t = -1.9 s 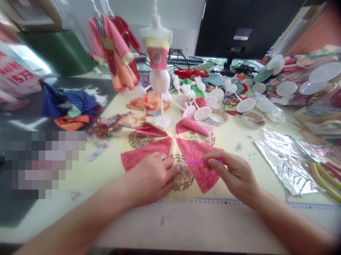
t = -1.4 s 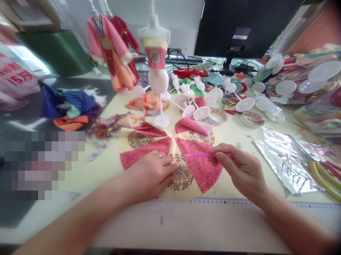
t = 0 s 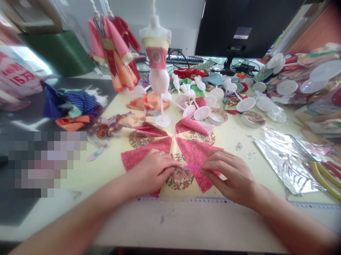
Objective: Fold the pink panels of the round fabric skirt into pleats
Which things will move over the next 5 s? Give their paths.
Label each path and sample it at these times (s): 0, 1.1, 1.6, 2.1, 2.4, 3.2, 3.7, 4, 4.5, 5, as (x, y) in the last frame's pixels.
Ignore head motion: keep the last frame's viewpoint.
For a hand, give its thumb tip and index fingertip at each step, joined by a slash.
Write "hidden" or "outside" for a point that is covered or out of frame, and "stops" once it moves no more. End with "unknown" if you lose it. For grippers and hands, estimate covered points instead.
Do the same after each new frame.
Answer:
pink pen-shaped craft tool: (198, 168) (199, 168) (199, 168) (201, 165) (201, 164) (202, 161) stops
right hand: (206, 171)/(204, 172) (206, 171)/(204, 173) (207, 171)/(205, 174) (206, 164)/(205, 166) (206, 161)/(206, 163) (206, 156)/(208, 162) (206, 155)/(208, 162) (206, 155)/(210, 163) stops

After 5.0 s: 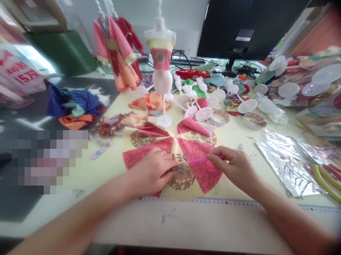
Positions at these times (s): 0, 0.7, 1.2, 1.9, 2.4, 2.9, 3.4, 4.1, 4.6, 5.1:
pink pen-shaped craft tool: (205, 159) (204, 161) (204, 161) (203, 161) (203, 160) (203, 161) (204, 154) (228, 141) (265, 134) (270, 141)
left hand: (176, 172)/(181, 169) (176, 172)/(182, 170) (176, 172)/(182, 168) (177, 173)/(182, 171) (178, 178)/(179, 172) (178, 180)/(179, 171) (178, 182)/(181, 171) (178, 182)/(182, 170) (177, 179)/(184, 166) (177, 168)/(179, 170)
right hand: (208, 154)/(213, 163) (206, 155)/(210, 164) (206, 155)/(210, 163) (205, 155)/(209, 164) (206, 155)/(210, 164) (206, 155)/(211, 165) (212, 149)/(212, 157) (234, 139)/(235, 138) (271, 124)/(274, 132) (273, 129)/(283, 138)

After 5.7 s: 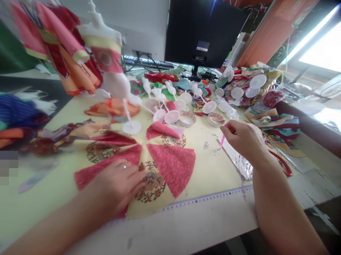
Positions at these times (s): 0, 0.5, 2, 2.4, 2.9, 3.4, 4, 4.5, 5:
pink pen-shaped craft tool: (223, 139) (223, 137) (172, 161) (172, 161) (171, 163) (172, 159) (171, 159) (170, 156) (170, 156)
left hand: (142, 180)/(148, 178) (143, 180)/(148, 177) (150, 179)/(156, 176) (151, 179)/(155, 179) (151, 181)/(152, 184) (147, 181)/(150, 179) (141, 178)/(146, 181) (142, 179)/(139, 183) (137, 172)/(143, 170)
right hand: (224, 128)/(230, 134) (225, 126)/(229, 132) (183, 149)/(181, 154) (182, 150)/(179, 154) (180, 151)/(178, 156) (185, 146)/(182, 152) (181, 147)/(180, 152) (179, 147)/(178, 153) (177, 151)/(177, 153)

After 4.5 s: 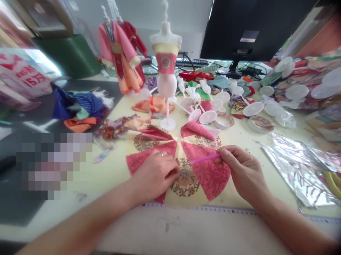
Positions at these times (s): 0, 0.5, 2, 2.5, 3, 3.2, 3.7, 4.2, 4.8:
pink pen-shaped craft tool: (209, 157) (210, 157) (208, 158) (208, 159) (208, 158) (208, 158) (208, 158) (207, 159) (198, 161)
left hand: (178, 173)/(175, 176) (175, 166)/(178, 164) (175, 168)/(177, 162) (176, 168)/(177, 162) (175, 168)/(177, 162) (175, 169)/(176, 163) (175, 169)/(176, 163) (175, 169)/(175, 161) (174, 169)/(174, 160)
right hand: (221, 149)/(218, 155) (219, 153)/(217, 155) (216, 156)/(214, 158) (216, 155)/(214, 158) (215, 156)/(213, 157) (215, 156)/(214, 158) (216, 156)/(214, 158) (214, 157)/(211, 158) (207, 160)/(204, 160)

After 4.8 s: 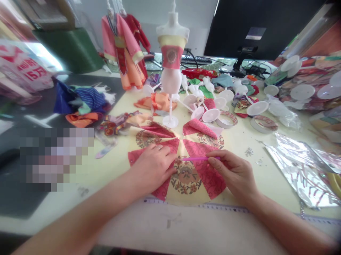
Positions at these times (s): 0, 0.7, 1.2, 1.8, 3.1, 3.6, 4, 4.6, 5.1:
pink pen-shaped craft tool: (201, 159) (202, 159) (202, 159) (202, 159) (202, 159) (202, 160) (209, 155) stops
left hand: (176, 166)/(176, 158) (176, 167)/(176, 158) (176, 166)/(177, 157) (176, 166)/(177, 158) (179, 166)/(180, 161) (177, 161)/(178, 161) (172, 164)/(178, 161) (170, 168)/(176, 163) (169, 167)/(178, 161)
right hand: (210, 158)/(207, 158) (210, 158)/(208, 158) (210, 158)/(208, 159) (210, 158)/(207, 158) (210, 158)/(207, 158) (211, 158)/(208, 158) (219, 154)/(216, 154) (221, 153)/(219, 153) (221, 154)/(219, 151)

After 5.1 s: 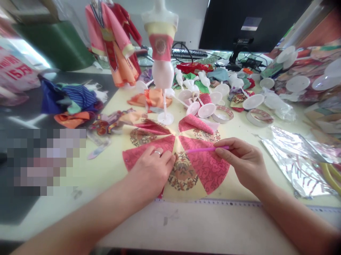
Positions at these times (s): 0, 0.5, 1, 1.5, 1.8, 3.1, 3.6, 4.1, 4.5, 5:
pink pen-shaped craft tool: (207, 149) (207, 152) (202, 159) (201, 161) (202, 161) (202, 159) (201, 159) stops
left hand: (164, 165)/(173, 158) (163, 166)/(173, 159) (164, 161)/(170, 156) (164, 159)/(162, 160) (164, 158)/(162, 161) (170, 165)/(170, 168) (172, 167)/(175, 169) (173, 167)/(176, 169) (178, 168)/(179, 171) (178, 168)/(176, 173)
right hand: (216, 149)/(214, 146) (216, 152)/(215, 148) (211, 151)/(209, 153) (209, 154)/(208, 157) stops

